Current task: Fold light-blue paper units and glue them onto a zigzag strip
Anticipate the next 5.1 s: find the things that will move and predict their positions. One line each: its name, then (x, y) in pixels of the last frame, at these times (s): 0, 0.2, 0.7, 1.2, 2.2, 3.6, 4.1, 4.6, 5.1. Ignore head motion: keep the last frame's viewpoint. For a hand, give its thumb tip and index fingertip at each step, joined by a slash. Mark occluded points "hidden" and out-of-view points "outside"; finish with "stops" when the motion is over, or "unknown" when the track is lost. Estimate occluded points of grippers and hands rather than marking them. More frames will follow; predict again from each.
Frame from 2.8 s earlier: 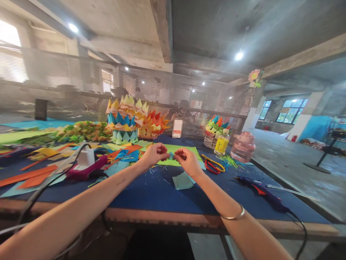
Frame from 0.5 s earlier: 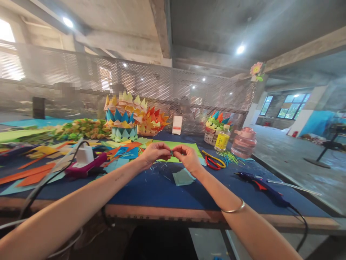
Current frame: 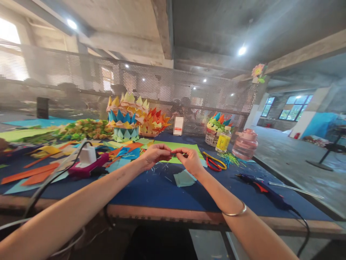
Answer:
light-blue folded paper unit: (173, 154) (174, 153) (173, 153) (174, 153) (174, 153) (179, 154) (186, 161) stops
left hand: (173, 153)/(170, 151) (175, 150)/(171, 151) (176, 153)/(172, 152) (176, 154)/(175, 148) (176, 154)/(171, 156) (173, 150)/(166, 158) (182, 155)/(186, 153) (184, 156)/(189, 156) (181, 151)/(185, 152)
right hand: (177, 154)/(172, 154) (177, 154)/(172, 154) (174, 151)/(174, 155) (173, 153)/(175, 158) (175, 153)/(176, 158) (184, 152)/(182, 154) (190, 157)/(190, 156) (262, 180)/(262, 184) (270, 191)/(280, 197)

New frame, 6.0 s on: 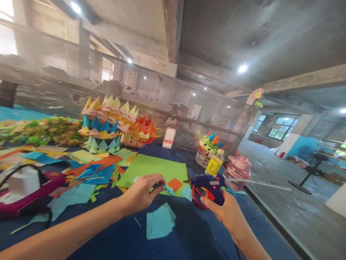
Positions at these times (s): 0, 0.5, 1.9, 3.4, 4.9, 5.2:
dark blue hot glue gun: (210, 185) (200, 193) (196, 197) (237, 220) stops
light-blue folded paper unit: (171, 191) (171, 191) (171, 191) (171, 191) (163, 192) (163, 192)
light-blue zigzag paper strip: (157, 186) (155, 184) (154, 182) (150, 181) (146, 182) (146, 182)
left hand: (164, 186)/(165, 188) (163, 187)/(161, 190) (164, 191)/(163, 196) (160, 186)/(160, 191) stops
right hand: (201, 195)/(205, 194) (194, 202)/(198, 206) (197, 206)/(194, 205) (180, 188)/(177, 192) (166, 195)/(162, 195) (165, 195)/(161, 195)

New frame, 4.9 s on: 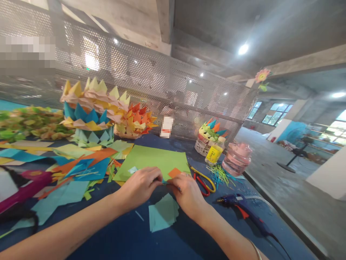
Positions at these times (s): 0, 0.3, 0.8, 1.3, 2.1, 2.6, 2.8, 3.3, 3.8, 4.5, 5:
light-blue folded paper unit: (165, 183) (165, 183) (164, 184) (163, 184) (164, 179) (163, 176) (161, 175) hidden hidden hidden hidden
light-blue zigzag paper strip: (146, 176) (145, 176) (145, 174) (146, 176) (148, 170) (153, 174) (151, 173) (134, 167) stops
light-blue paper square: hidden hidden hidden hidden hidden (167, 205) (169, 199) (168, 186) (166, 182) (165, 176) (168, 177)
left hand: (160, 179)/(160, 183) (160, 180)/(160, 184) (160, 181)/(159, 187) (161, 183)/(168, 178) (158, 173)/(158, 179) (158, 173)/(161, 172) (150, 177)/(157, 172) (162, 176)/(164, 174) (166, 180)/(161, 182) (165, 173)/(158, 178) (171, 185)/(168, 180)
right hand: (168, 186)/(164, 186) (167, 186)/(163, 186) (166, 188)/(162, 188) (166, 188)/(165, 189) (174, 185)/(173, 184) (168, 217)/(169, 201) (170, 204)/(170, 201) (171, 186)/(173, 193) (173, 182)/(172, 190) (170, 184)/(169, 171) (170, 178)/(174, 182)

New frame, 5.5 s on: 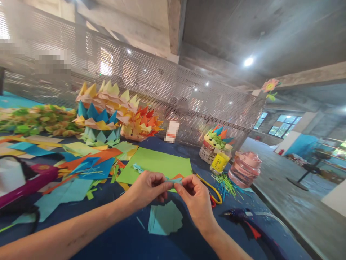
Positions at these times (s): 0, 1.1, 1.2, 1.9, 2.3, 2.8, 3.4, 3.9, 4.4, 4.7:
left hand: (175, 183)/(166, 193) (172, 183)/(162, 194) (173, 183)/(163, 194) (173, 181)/(173, 181) (172, 193)/(176, 187) (173, 188)/(173, 181) (171, 193)/(174, 185) (172, 190)/(175, 184) (173, 191)/(175, 187) (171, 192)/(171, 184)
right hand: (175, 183)/(181, 187) (176, 184)/(180, 177) (177, 182)/(180, 177) (181, 182)/(179, 177) (180, 187)/(174, 179) (175, 187)/(172, 187) (175, 186)/(176, 190) (176, 187)/(176, 190) (174, 188)/(177, 194) (173, 187)/(180, 178)

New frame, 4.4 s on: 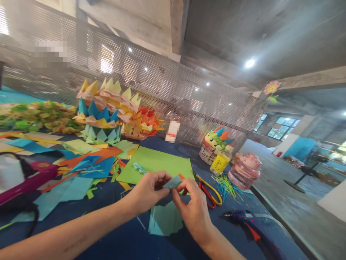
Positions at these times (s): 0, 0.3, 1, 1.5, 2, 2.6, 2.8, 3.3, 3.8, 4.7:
light-blue paper square: (174, 183) (173, 185) (176, 182) (172, 186) (173, 187) (172, 194) (171, 194) (170, 195) (173, 192) (173, 197)
left hand: (174, 191)/(176, 187) (172, 192)/(172, 185) (175, 184)/(169, 182) (174, 189)/(171, 192) (177, 187)/(173, 192) (178, 183)/(170, 194) (177, 184)/(170, 194) (172, 187)/(171, 195) (177, 189)/(170, 194) (173, 188)/(172, 187)
right hand: (175, 189)/(178, 195) (174, 188)/(181, 178) (173, 187)/(179, 179) (176, 186)/(175, 186) (177, 187)/(173, 185) (178, 189)/(173, 188) (177, 189)/(173, 188) (173, 187)/(174, 194) stops

